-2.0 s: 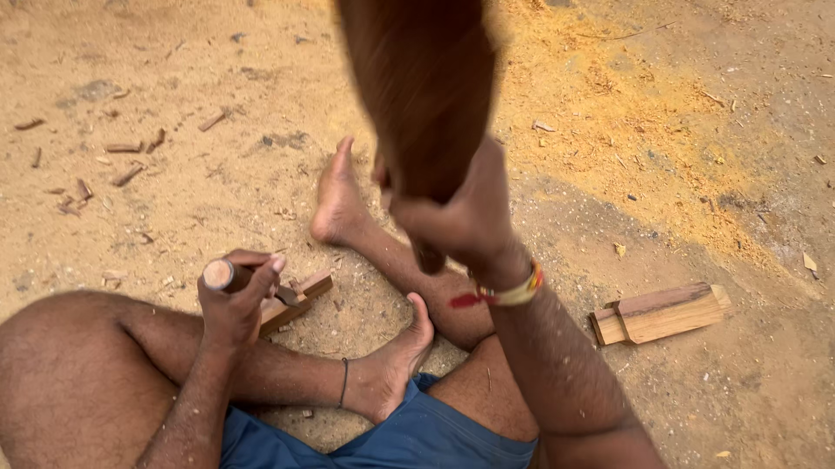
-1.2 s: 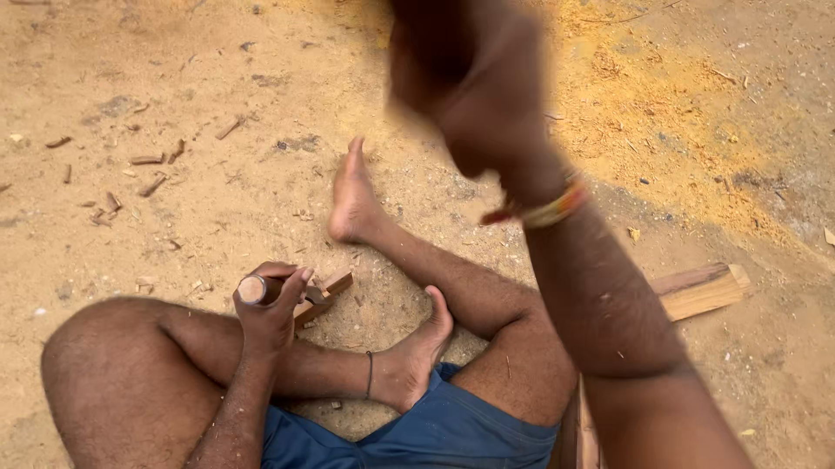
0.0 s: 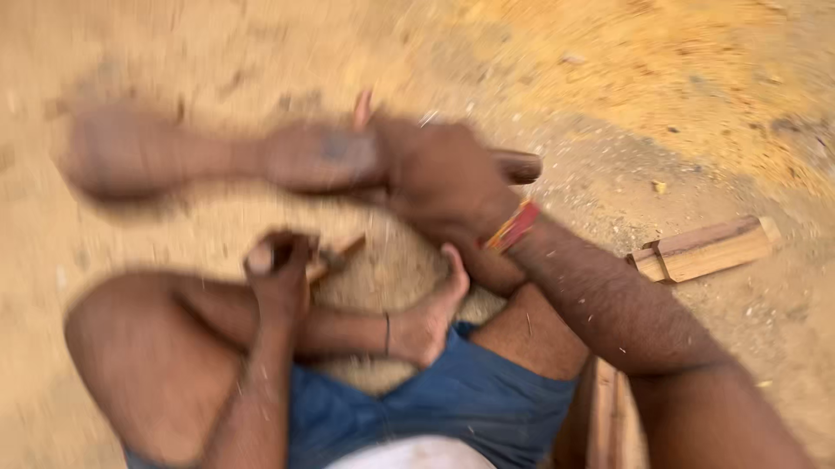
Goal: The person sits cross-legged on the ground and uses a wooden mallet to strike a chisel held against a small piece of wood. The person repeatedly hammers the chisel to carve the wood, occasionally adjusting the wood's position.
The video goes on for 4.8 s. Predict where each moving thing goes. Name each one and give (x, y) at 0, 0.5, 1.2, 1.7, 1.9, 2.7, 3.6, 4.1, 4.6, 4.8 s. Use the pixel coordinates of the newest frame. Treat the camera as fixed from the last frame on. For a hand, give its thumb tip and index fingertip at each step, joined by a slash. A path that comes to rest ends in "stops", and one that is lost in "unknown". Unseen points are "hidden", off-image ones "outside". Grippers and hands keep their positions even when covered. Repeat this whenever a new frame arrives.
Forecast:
dark wooden mallet: (294, 159) (323, 96) (405, 57) (278, 97) (436, 47) (434, 117) (563, 123) (493, 135) (434, 172) (432, 173)
wooden-handled chisel: (284, 258) (283, 241) (280, 249) (279, 246) (289, 239) (283, 226) (387, 184) (380, 171) (290, 177) (273, 187)
left hand: (308, 232)/(302, 232) (292, 228)/(286, 229) (308, 233)/(301, 232) (301, 220)/(286, 215) (315, 219)/(306, 220) (309, 229)/(290, 186) (416, 204)/(402, 187) (407, 189)/(391, 179) (333, 171)/(326, 165) (310, 173)/(308, 171)
right hand: (367, 194)/(384, 123) (380, 186)/(404, 146) (385, 24)/outside (385, 132)/(380, 73) (383, 79)/(395, 10) (432, 202)/(441, 170) (497, 195)/(500, 185) (477, 215)/(489, 186) (451, 230)/(462, 206) (449, 232)/(459, 207)

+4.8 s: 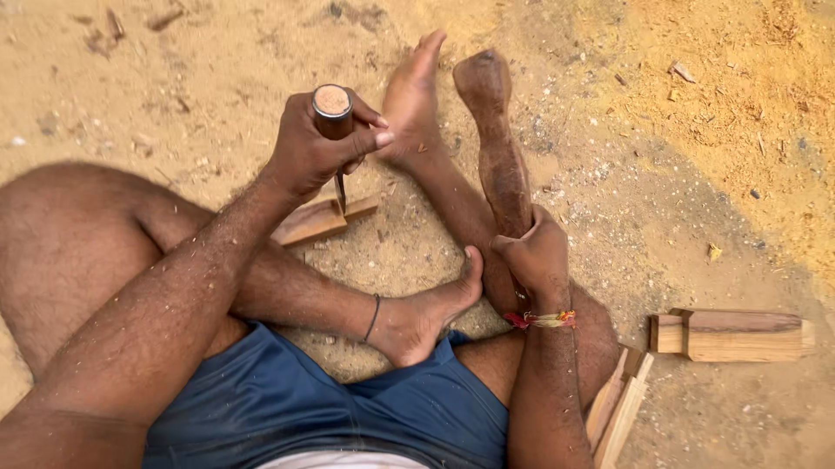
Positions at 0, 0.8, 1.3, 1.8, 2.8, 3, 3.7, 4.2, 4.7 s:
dark wooden mallet: (502, 169) (748, 142) (514, 118) (520, 177) (375, 180) (409, 124) (403, 187) (377, 176) (370, 171)
wooden-handled chisel: (335, 137) (337, 150) (292, 119) (275, 182) (294, 191) (297, 193) hidden hidden (339, 223)
left hand: (385, 134)/(379, 130) (383, 165)/(376, 156) (332, 89)/(324, 80) (323, 182)/(315, 166) (340, 183)/(322, 157) (330, 180)/(318, 165) (352, 193)/(337, 185) (337, 186)/(326, 181) (338, 194)/(324, 187)
right hand: (499, 240)/(517, 215) (602, 160)/(669, 105) (472, 207)/(481, 190) (483, 229)/(480, 227) (482, 209)/(480, 152) (490, 196)/(526, 139) (499, 209)/(527, 125) (478, 207)/(492, 141) (472, 205)/(491, 129)

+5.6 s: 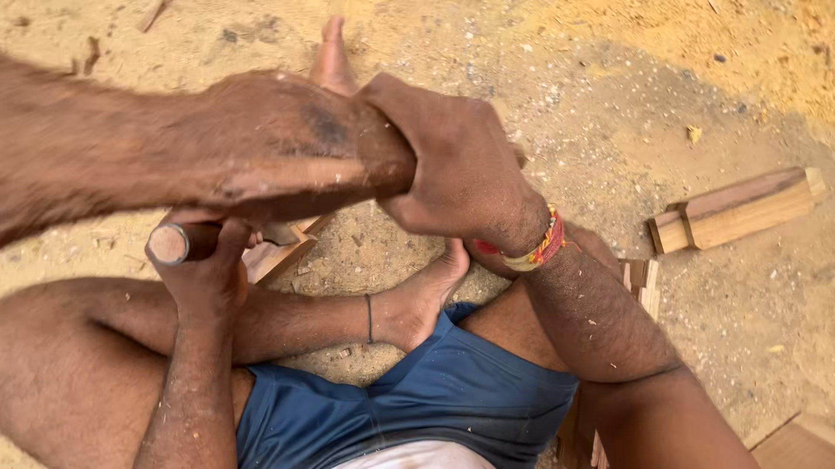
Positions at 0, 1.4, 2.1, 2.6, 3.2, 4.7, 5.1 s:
dark wooden mallet: (235, 146) (251, 187) (214, 195) (232, 217) (450, 121) (396, 145) (396, 145)
wooden-handled chisel: (209, 241) (197, 272) hidden hidden (163, 256) (201, 217) (209, 210)
left hand: (239, 215)/(229, 215) (254, 236)/(216, 219) (250, 244)/(229, 242) (218, 228)/(207, 237) (194, 222)/(178, 216) (245, 204)/(236, 189) (255, 202)/(246, 187)
right hand: (379, 166)/(365, 112) (384, 179)/(368, 116) (345, 189)/(333, 135) (375, 208)/(335, 149) (465, 178)/(490, 140) (206, 99)/outside (204, 80)/(249, 23)

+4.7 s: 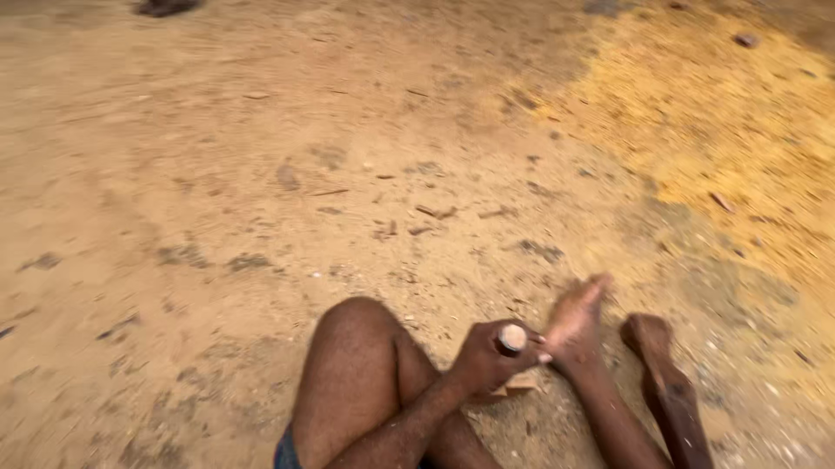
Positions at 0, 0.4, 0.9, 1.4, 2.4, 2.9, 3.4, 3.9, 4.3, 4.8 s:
wooden-handled chisel: (509, 345) (514, 345) (518, 347) (525, 352) (563, 338) (597, 330) (577, 323) (596, 342) (597, 340) (597, 333)
small notched wood piece: (506, 390) (506, 390) (506, 390) (506, 390) (504, 379) (503, 361) (490, 376) (491, 371) (510, 375) (534, 379)
left hand: (544, 359)/(537, 346) (550, 362)/(542, 349) (552, 361)/(545, 349) (556, 369)/(550, 356) (498, 398)/(499, 361) (510, 384)/(509, 322) (482, 388)/(495, 334) (497, 382)/(506, 349) (495, 394)/(498, 368) (521, 395)/(518, 370)
right hand: (593, 307)/(611, 268) (587, 296)/(601, 278) (573, 293)/(593, 276) (552, 291)/(576, 270) (575, 395)/(587, 385) (586, 373)/(587, 377) (563, 362)/(566, 368) (588, 388)/(587, 385) (593, 389)/(589, 385) (592, 387)/(591, 380)

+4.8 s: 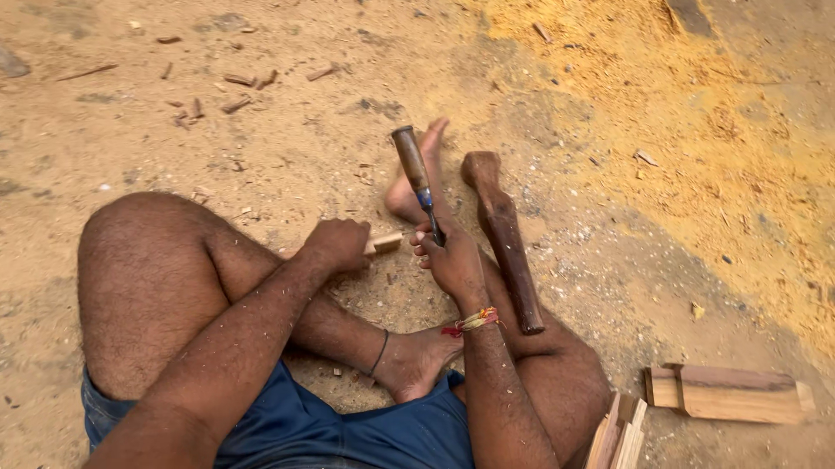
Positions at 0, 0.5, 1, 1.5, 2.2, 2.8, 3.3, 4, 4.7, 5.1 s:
dark wooden mallet: (501, 228) (501, 228) (492, 205) (496, 203) (497, 204) (698, 93) (390, 193) (394, 186) (598, 108) (595, 136)
wooden-handled chisel: (419, 182) (402, 194) (331, 214) (342, 231) (343, 227) (346, 234) (365, 243) (360, 226) (331, 212) (342, 217)
left hand: (365, 266)/(358, 243) (405, 208)/(412, 191) (363, 218)/(363, 192) (373, 234)/(372, 219) (375, 230)/(375, 221) (377, 238)/(375, 230) (370, 234)/(366, 224) (363, 231)/(361, 222) (359, 208)/(355, 201) (372, 216)/(368, 211)
right hand: (422, 237)/(421, 231) (403, 251)/(399, 246) (486, 237)/(520, 227) (485, 244)/(519, 233) (484, 242)/(512, 233) (721, 104)/(715, 93) (469, 236)/(480, 200) (472, 204)/(476, 167) (496, 184)/(507, 177) (498, 193)/(504, 195)

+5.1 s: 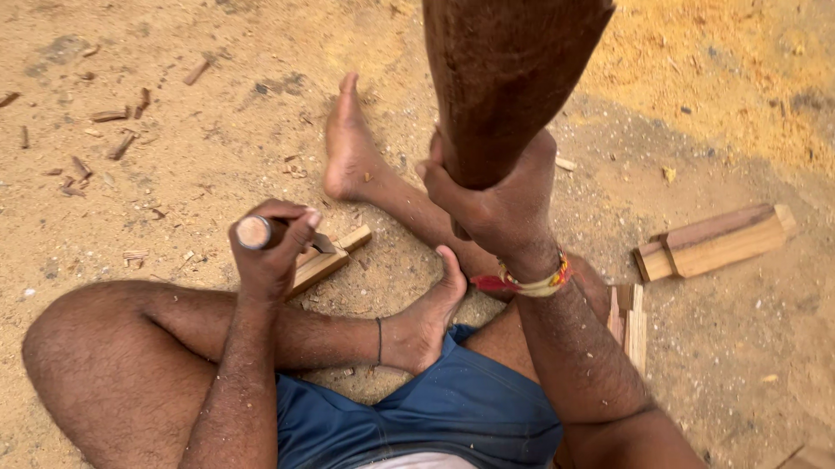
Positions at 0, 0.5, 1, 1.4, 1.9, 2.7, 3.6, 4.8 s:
dark wooden mallet: (502, 78) (334, 114) (513, 21) (312, 115) (462, 93) (333, 225) (328, 198) (298, 254)
wooden-handled chisel: (280, 236) (287, 233) (289, 234) (287, 242) (301, 244) hidden hidden hidden
left hand: (314, 220)/(307, 218) (312, 221)/(298, 208) (320, 219)/(313, 216) (318, 224)/(312, 224) (330, 233)/(323, 230) (304, 246)/(294, 235) (308, 256)/(285, 233) (311, 255)/(295, 240)
right hand: (427, 161)/(435, 161) (405, 198)/(411, 152) (428, 99)/(450, 55) (433, 164)/(444, 125) (441, 187)/(457, 156) (450, 241)/(451, 194) (425, 241)/(445, 191) (420, 232)/(399, 177)

